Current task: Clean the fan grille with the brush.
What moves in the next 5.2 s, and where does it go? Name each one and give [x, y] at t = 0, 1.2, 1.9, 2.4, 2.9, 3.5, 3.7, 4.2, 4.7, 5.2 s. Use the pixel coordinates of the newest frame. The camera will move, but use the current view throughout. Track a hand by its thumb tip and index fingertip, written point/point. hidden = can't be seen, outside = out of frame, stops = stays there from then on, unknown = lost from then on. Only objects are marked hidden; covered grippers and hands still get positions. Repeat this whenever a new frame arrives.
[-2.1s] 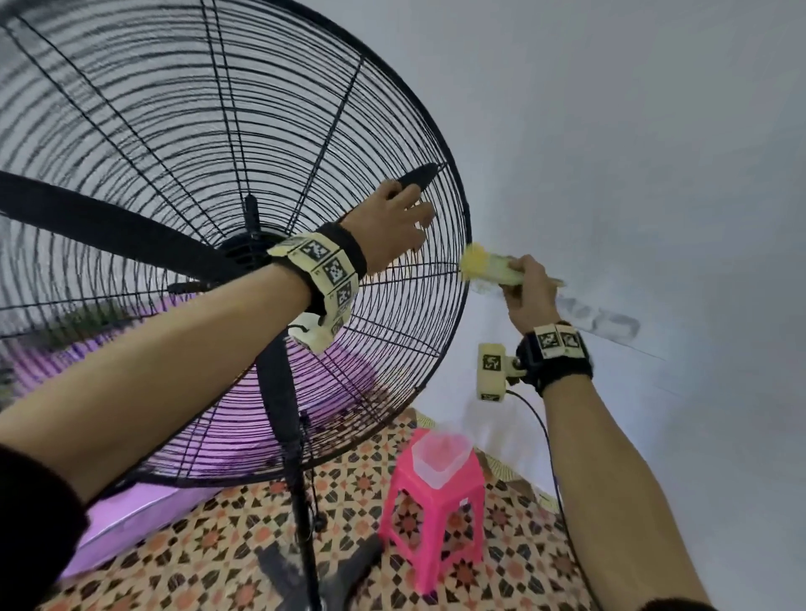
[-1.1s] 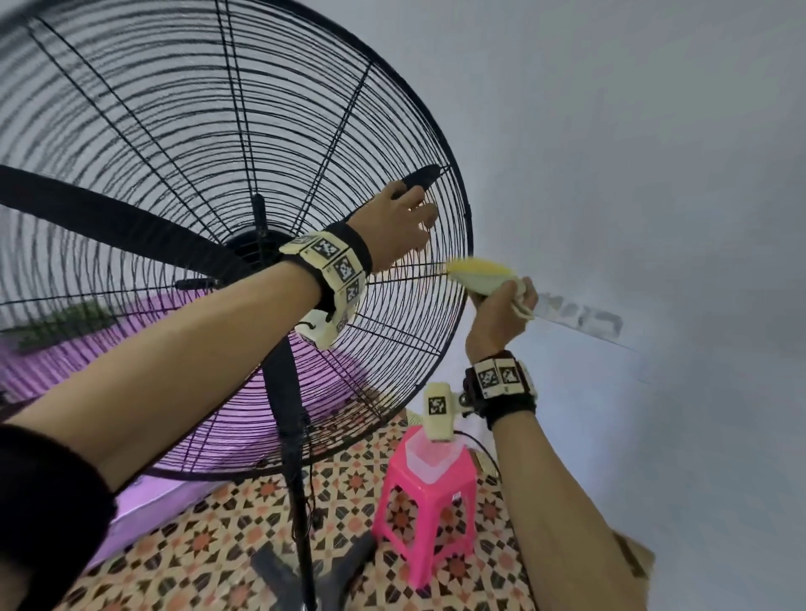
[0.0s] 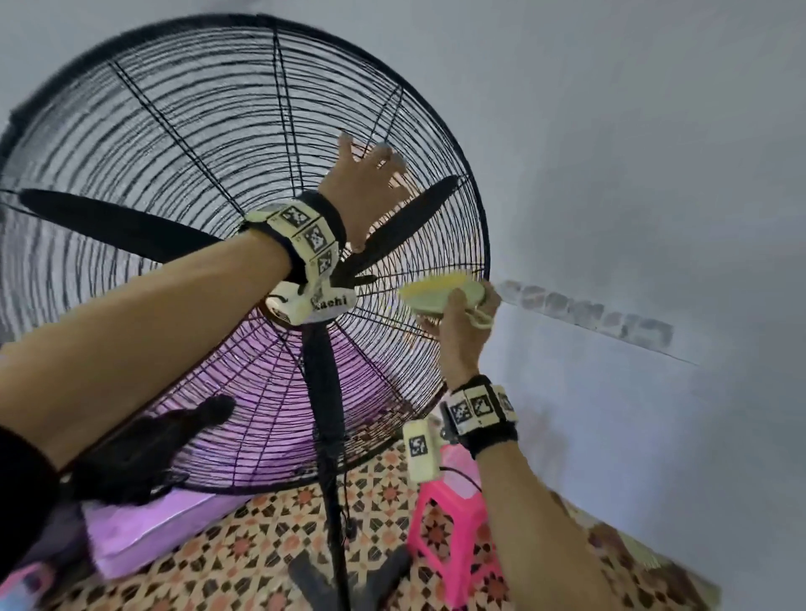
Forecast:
yellow-bristled scrub brush: [441, 294] [406, 293] [395, 304] [360, 318] [354, 294] [379, 281] [373, 267] [393, 301] [392, 266] [391, 256]
left hand: [357, 250]/[402, 189] [326, 250]/[357, 179] [324, 250]/[342, 176] [326, 250]/[341, 179] [322, 251]/[337, 180] [322, 252]/[338, 179] [317, 250]/[335, 180] [324, 245]/[338, 176] [321, 239]/[335, 171] [352, 230]/[382, 167]
right hand: [451, 296]/[476, 283] [411, 303]/[444, 288] [399, 312]/[434, 297] [370, 322]/[402, 302] [377, 278]/[366, 278] [365, 286]/[363, 294] [380, 268]/[371, 273] [395, 281]/[392, 290] [408, 254]/[404, 270] [397, 248]/[402, 262]

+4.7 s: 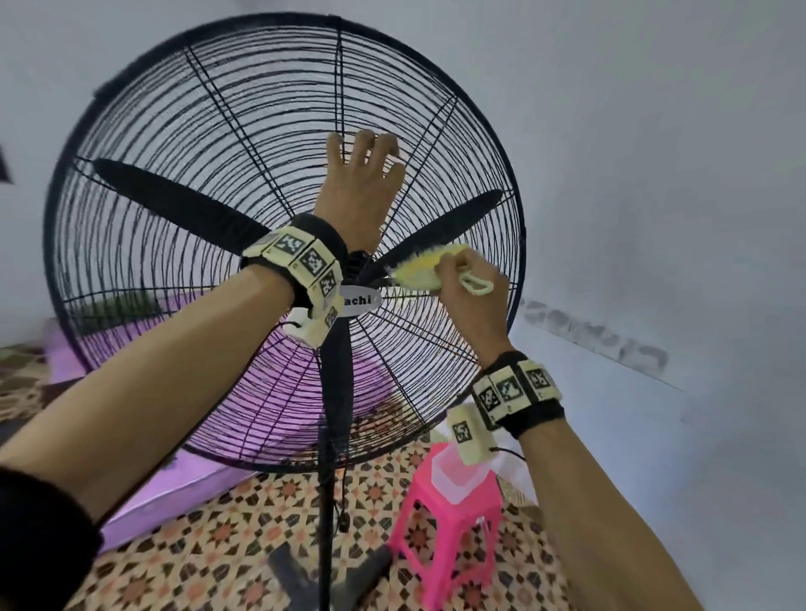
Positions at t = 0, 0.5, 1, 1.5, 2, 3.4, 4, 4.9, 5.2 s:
yellow-bristled scrub brush: [431, 268] [431, 259] [448, 284] [446, 283] [451, 248] [481, 271] [488, 232] [517, 216] [515, 268]
left hand: [363, 236]/[384, 173] [393, 230]/[429, 174] [415, 225]/[437, 201] [411, 225]/[437, 201] [416, 225]/[440, 203] [413, 219]/[437, 199] [413, 225]/[440, 203] [460, 217]/[489, 176] [459, 205]/[484, 179]
right hand: [447, 259]/[442, 273] [439, 252]/[441, 266] [453, 279]/[453, 292] [451, 269]/[451, 284] [453, 252]/[450, 261] [490, 262]/[485, 273] [502, 235]/[496, 244] [535, 219]/[520, 218] [526, 249]/[514, 254]

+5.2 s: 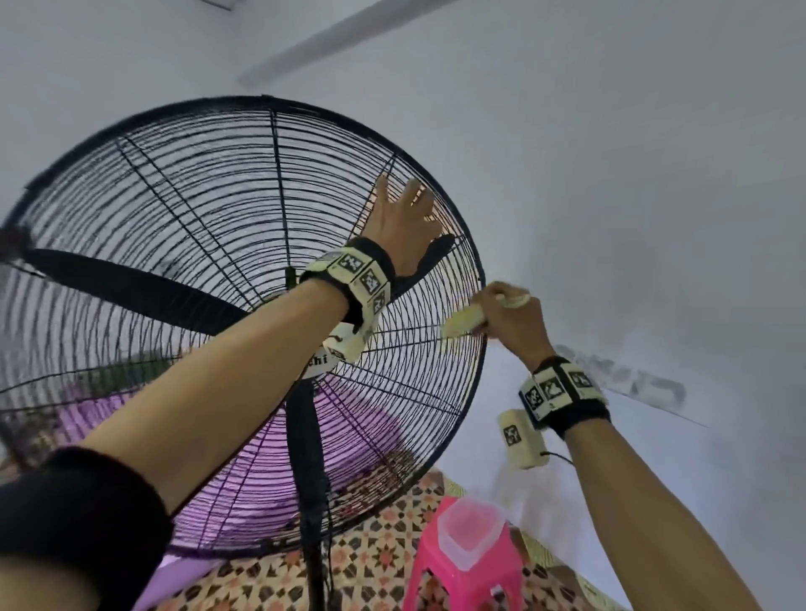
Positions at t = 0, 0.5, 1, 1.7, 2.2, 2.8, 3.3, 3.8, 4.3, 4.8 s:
yellow-bristled scrub brush: [474, 316] [469, 286] [476, 268] [492, 268] [500, 290] [509, 303] [506, 240] [497, 269] [503, 315] [502, 233]
left hand: [408, 257]/[433, 229] [402, 262]/[432, 230] [422, 268]/[433, 236] [423, 264]/[434, 225] [422, 267]/[432, 231] [423, 268]/[432, 233] [424, 271]/[435, 231] [423, 270]/[433, 222] [422, 268]/[435, 218] [434, 252]/[442, 216]
right hand: [482, 296]/[471, 302] [482, 271]/[473, 281] [499, 258]/[487, 253] [506, 257]/[496, 260] [512, 287]/[497, 275] [516, 296]/[512, 296] [515, 228]/[516, 205] [501, 259]/[501, 236] [508, 297]/[498, 279] [519, 226]/[518, 223]

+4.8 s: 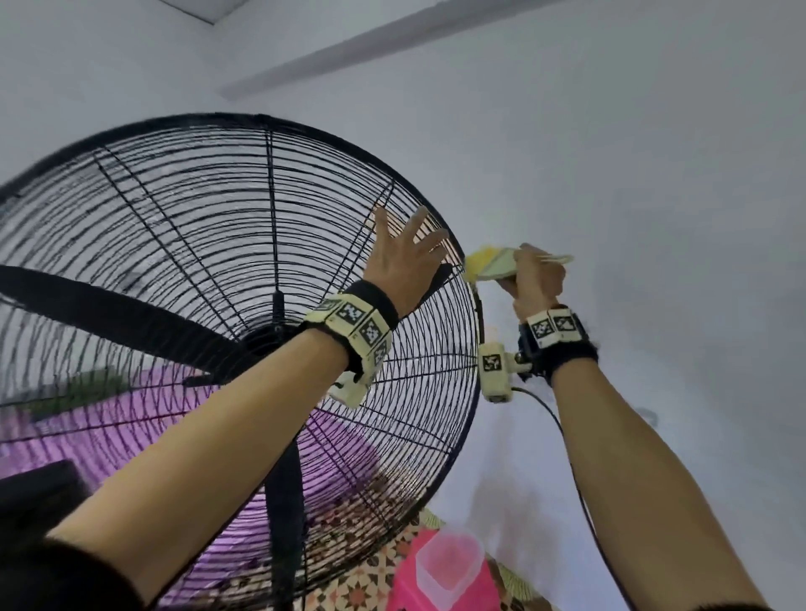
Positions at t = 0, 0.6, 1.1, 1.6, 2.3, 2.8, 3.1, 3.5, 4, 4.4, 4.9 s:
yellow-bristled scrub brush: [496, 263] [491, 265] [480, 268] [454, 280] [422, 315] [431, 307] [427, 310] [375, 347] [354, 376] [359, 364] [378, 352]
left hand: [433, 282]/[440, 245] [436, 284]/[445, 242] [390, 284]/[417, 236] [350, 299]/[375, 226] [342, 288]/[353, 226] [343, 292]/[355, 226] [343, 291]/[356, 224] [341, 288]/[354, 227] [338, 289]/[347, 224] [339, 292]/[348, 225] [342, 291]/[355, 228]
right hand: [515, 257]/[512, 254] [518, 248]/[513, 253] [509, 257]/[506, 258] [490, 267]/[489, 254] [456, 297]/[455, 282] [449, 306]/[464, 287] [449, 308]/[463, 292] [395, 348]/[412, 327] [375, 369]/[389, 344] [381, 358]/[394, 337] [397, 357]/[417, 336]

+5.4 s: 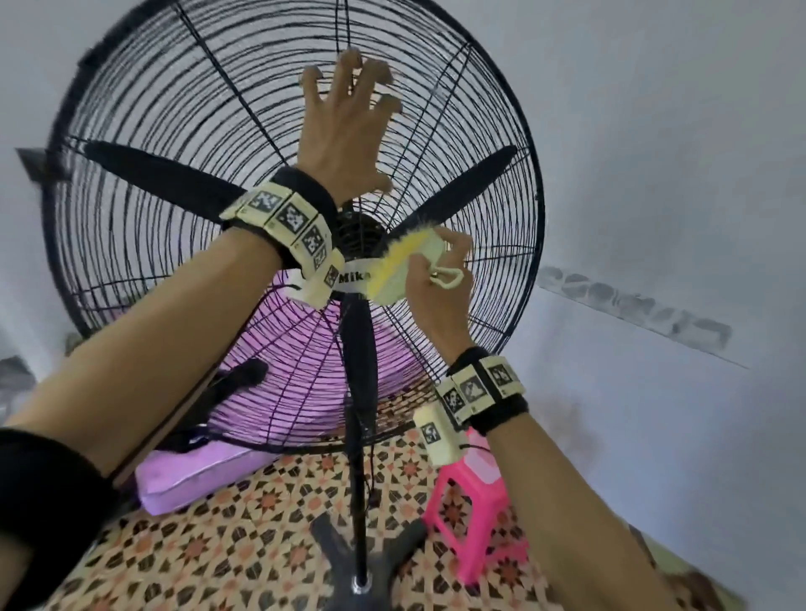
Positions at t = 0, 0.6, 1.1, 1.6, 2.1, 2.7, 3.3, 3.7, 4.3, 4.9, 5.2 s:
yellow-bristled scrub brush: [404, 265] [429, 226] [425, 242] [412, 215] [431, 217] [437, 179] [443, 174] [456, 191] [467, 158] [479, 166] [476, 159]
right hand: [425, 256]/[439, 234] [450, 231]/[472, 206] [427, 221]/[450, 200] [426, 206]/[445, 178] [441, 202]/[460, 174] [456, 174]/[472, 141] [455, 156]/[474, 128] [456, 168]/[473, 138] [486, 144]/[500, 110] stops

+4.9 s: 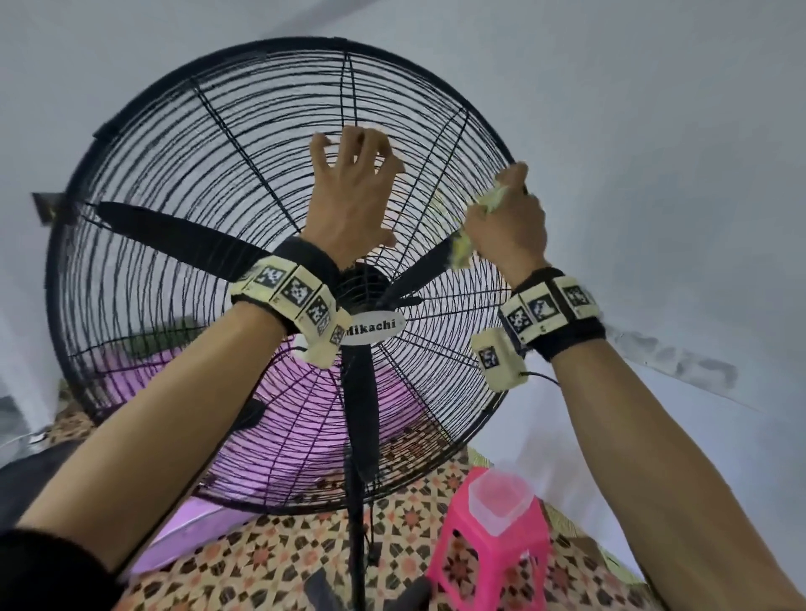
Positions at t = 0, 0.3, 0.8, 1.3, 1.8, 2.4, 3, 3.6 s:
yellow-bristled scrub brush: [477, 220] [475, 215] [471, 201] [486, 184] [505, 191] [480, 157] [528, 177] [518, 168]
left hand: [391, 242]/[387, 165] [392, 242]/[388, 165] [400, 229]/[391, 163] [425, 172]/[423, 114] [434, 173]/[422, 116] [427, 176]/[419, 125] [426, 173]/[419, 120] [430, 171]/[426, 120]
right hand: [483, 204]/[503, 170] [483, 199]/[500, 166] [486, 177]/[499, 151] [500, 164]/[516, 139] [503, 174]/[519, 145] [497, 139]/[507, 113] [533, 153]/[541, 137] [519, 142]/[523, 131]

